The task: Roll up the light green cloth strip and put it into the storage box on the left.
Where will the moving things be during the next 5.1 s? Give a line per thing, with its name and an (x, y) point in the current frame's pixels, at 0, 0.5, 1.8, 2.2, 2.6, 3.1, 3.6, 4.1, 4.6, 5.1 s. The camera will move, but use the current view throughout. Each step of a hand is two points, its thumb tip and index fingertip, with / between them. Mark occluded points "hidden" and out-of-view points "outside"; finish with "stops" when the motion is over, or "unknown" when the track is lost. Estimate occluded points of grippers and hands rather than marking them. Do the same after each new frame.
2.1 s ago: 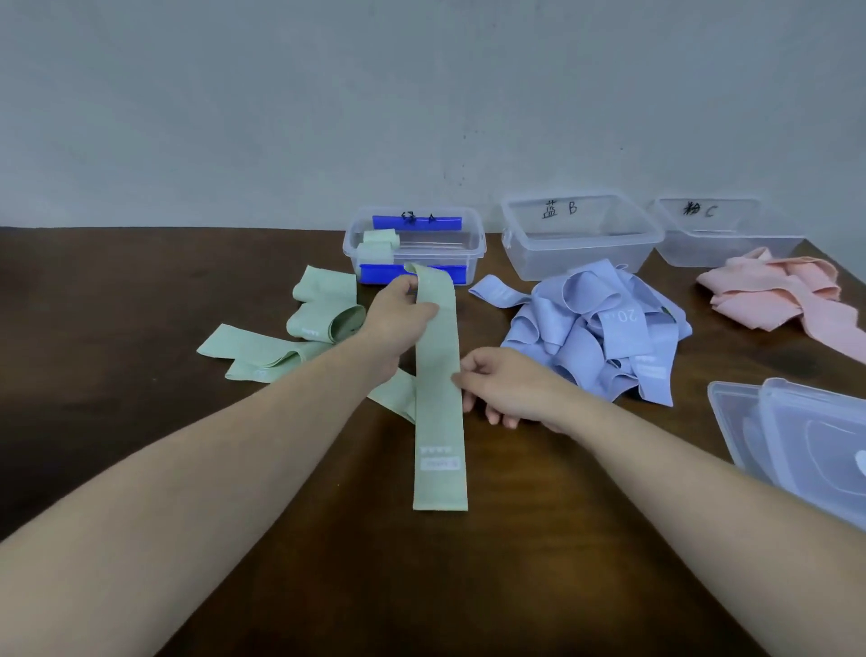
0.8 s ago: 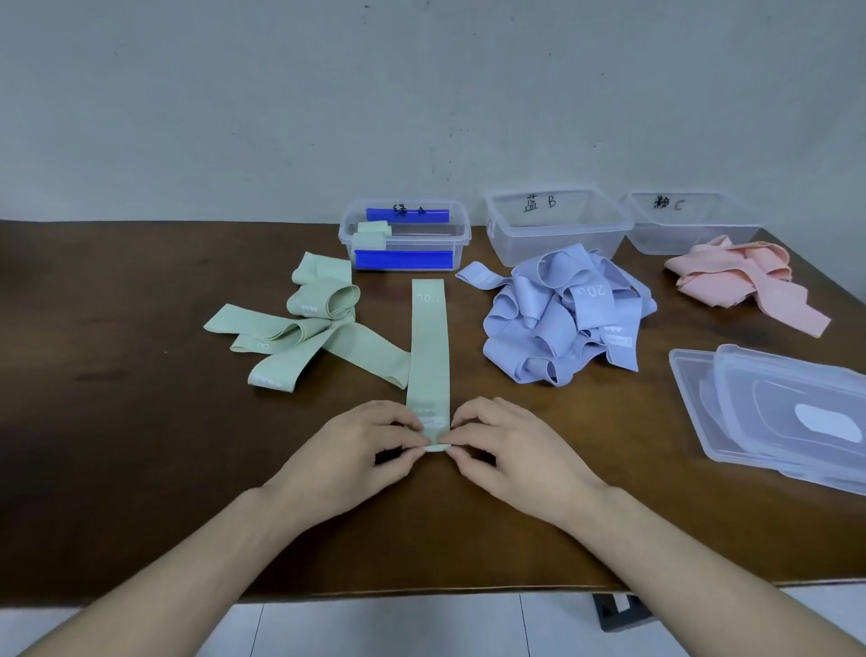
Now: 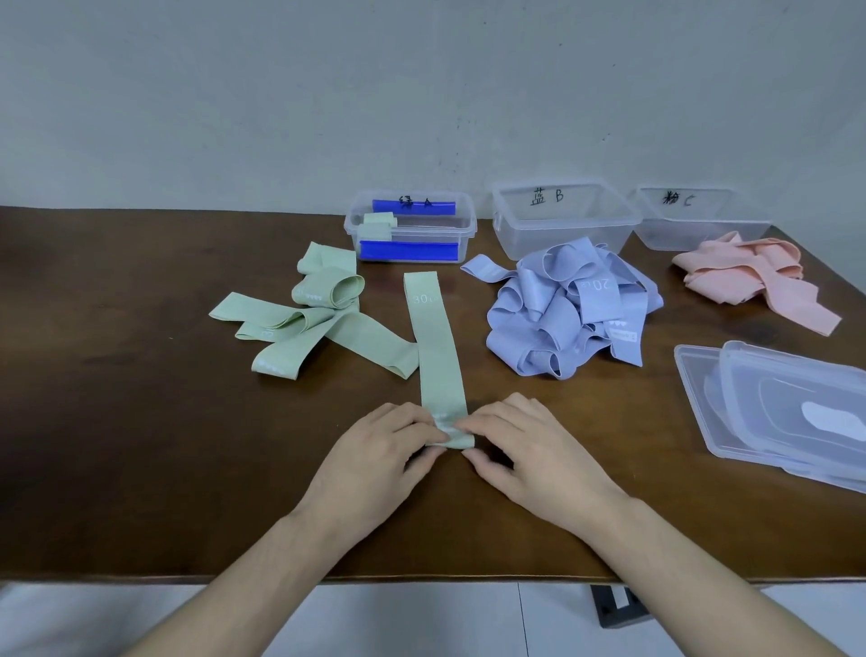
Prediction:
light green cloth strip: (437, 358) (439, 362) (438, 367) (437, 367) (439, 362) (440, 357) (465, 396) (464, 392) (462, 385) (461, 377)
left hand: (442, 448)/(446, 440) (443, 458)/(449, 449) (443, 457)/(450, 450) (439, 441)/(443, 443) (439, 445)/(445, 430) (435, 438)/(445, 418) (469, 482)/(476, 472) (464, 484)/(470, 462) (459, 460)/(470, 437) (457, 448)/(468, 426)
right hand: (468, 448)/(456, 428) (465, 458)/(454, 446) (464, 453)/(453, 448) (459, 453)/(449, 436) (463, 438)/(450, 421) (461, 430)/(450, 414) (492, 480)/(475, 467) (488, 473)/(479, 456) (489, 465)/(475, 444) (486, 450)/(474, 428)

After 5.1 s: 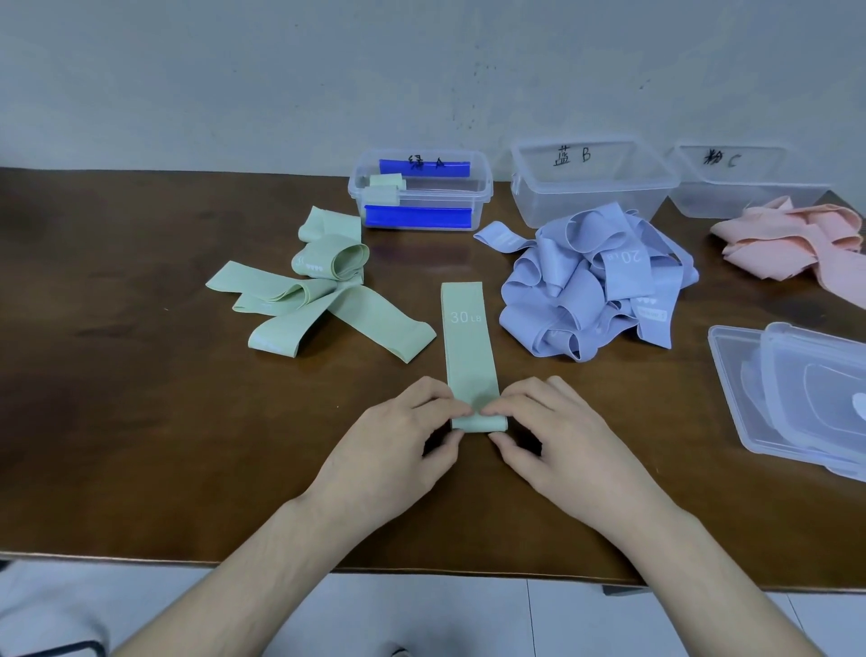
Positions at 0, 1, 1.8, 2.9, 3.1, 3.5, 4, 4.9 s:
light green cloth strip: (470, 359) (472, 373) (470, 360) (480, 399) (480, 398) (480, 390) (479, 384) (490, 423)
left hand: (463, 435)/(476, 411) (472, 440)/(480, 413) (459, 417)/(471, 399) (478, 453)/(484, 428) (477, 447)/(485, 416) (474, 433)/(482, 407) (472, 432)/(480, 403) (481, 459)/(493, 426)
right hand: (495, 437)/(483, 414) (497, 448)/(482, 423) (492, 411)/(477, 391) (498, 455)/(481, 427) (496, 452)/(483, 428) (494, 441)/(478, 407) (494, 426)/(480, 396) (503, 466)/(484, 431)

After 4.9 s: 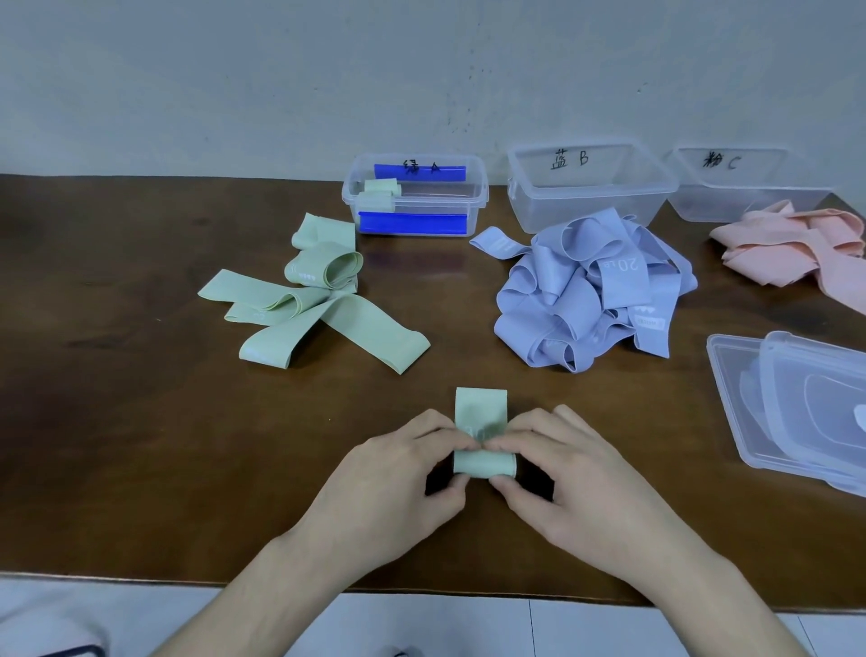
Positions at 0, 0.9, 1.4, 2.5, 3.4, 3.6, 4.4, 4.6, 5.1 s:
light green cloth strip: (483, 438) (483, 427) (485, 416) (508, 377) (384, 231) (370, 206) (416, 181) (414, 187) (411, 187)
left hand: (474, 475)/(486, 441) (474, 441)/(483, 411) (475, 430)/(483, 399) (512, 377)/(520, 348) (390, 243)/(385, 221) (376, 220)/(377, 200) (377, 154)/(386, 154) (379, 167)/(387, 170) (373, 178)/(380, 181)
right hand: (496, 483)/(477, 446) (495, 456)/(486, 424) (497, 439)/(489, 410) (492, 414)/(510, 373) (390, 262)/(402, 214) (394, 235)/(391, 195) (423, 196)/(421, 179) (421, 198)/(421, 182) (414, 189)/(411, 174)

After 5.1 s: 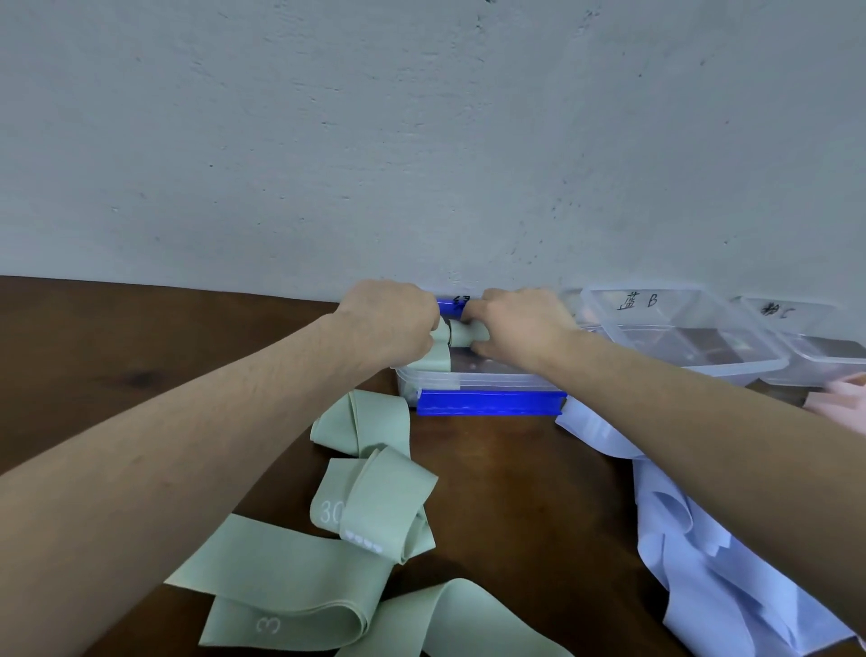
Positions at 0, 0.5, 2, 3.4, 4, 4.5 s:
light green cloth strip: (468, 333) (470, 335) (495, 353) stops
light green cloth strip: (374, 501) (374, 501) (689, 581) (600, 622) outside outside
left hand: (421, 322)/(423, 319) (446, 325)/(452, 316) (706, 650)/(773, 548) (584, 487)/(563, 447) outside outside
right hand: (471, 335)/(461, 310) (473, 328)/(471, 298) (754, 576)/(772, 656) outside outside outside

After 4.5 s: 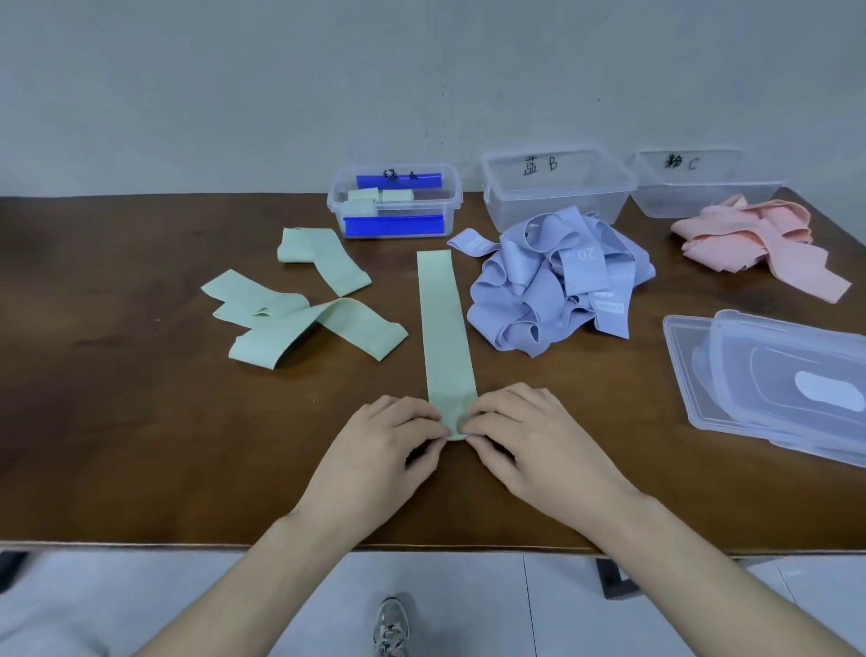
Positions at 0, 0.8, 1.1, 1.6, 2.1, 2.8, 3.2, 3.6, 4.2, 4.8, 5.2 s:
left hand: (442, 441)/(448, 435) (449, 457)/(456, 447) (449, 450)/(458, 434) (447, 449)/(453, 434) (443, 425)/(451, 419) (442, 431)/(446, 417) (441, 440)/(449, 430) (439, 434)/(451, 415) (436, 420)/(446, 408) (438, 413)/(446, 395) (439, 410)/(449, 392)
right hand: (472, 436)/(463, 434) (473, 455)/(460, 450) (471, 446)/(462, 439) (477, 449)/(464, 427) (474, 425)/(465, 422) (469, 416)/(459, 408) (470, 431)/(456, 433) (472, 438)/(457, 422) (468, 423)/(456, 413) (464, 408)/(456, 391) (465, 408)/(455, 395)

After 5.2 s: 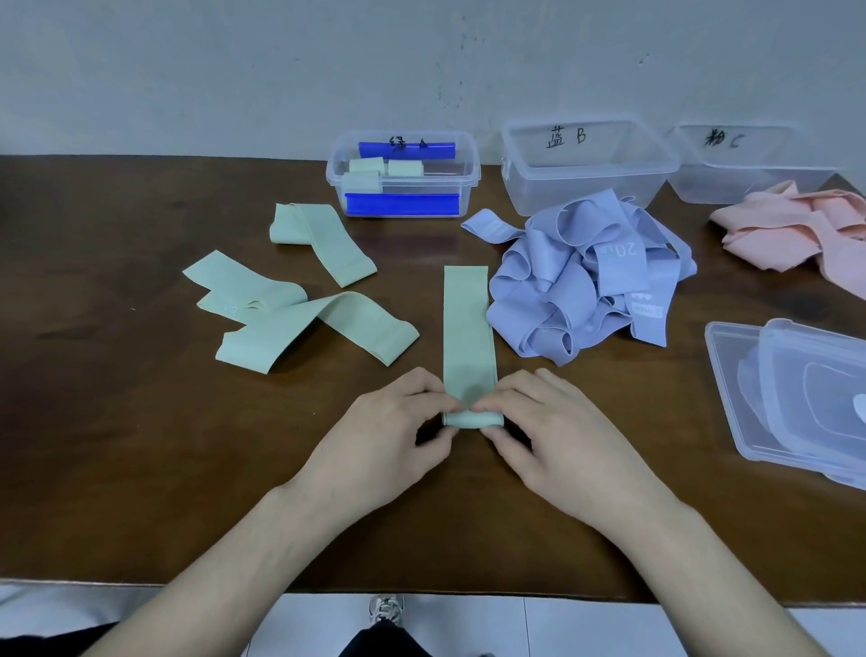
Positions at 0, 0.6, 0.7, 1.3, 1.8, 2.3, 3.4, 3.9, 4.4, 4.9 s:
light green cloth strip: (468, 347) (473, 385) (472, 383) (472, 374) (470, 363) (470, 359) (472, 404) (469, 393) (468, 385) (467, 378)
left hand: (458, 430)/(469, 409) (466, 478)/(472, 458) (463, 472)/(471, 453) (464, 453)/(473, 437) (465, 427)/(472, 409) (461, 431)/(468, 405) (477, 464)/(479, 442) (468, 434)/(475, 414) (460, 415)/(468, 394) (457, 423)/(463, 390)
right hand: (486, 428)/(475, 412) (501, 458)/(487, 445) (499, 460)/(485, 436) (495, 446)/(478, 426) (495, 429)/(481, 411) (494, 420)/(483, 394) (496, 459)/(487, 438) (487, 440)/(478, 417) (484, 419)/(476, 394) (484, 392)/(470, 365)

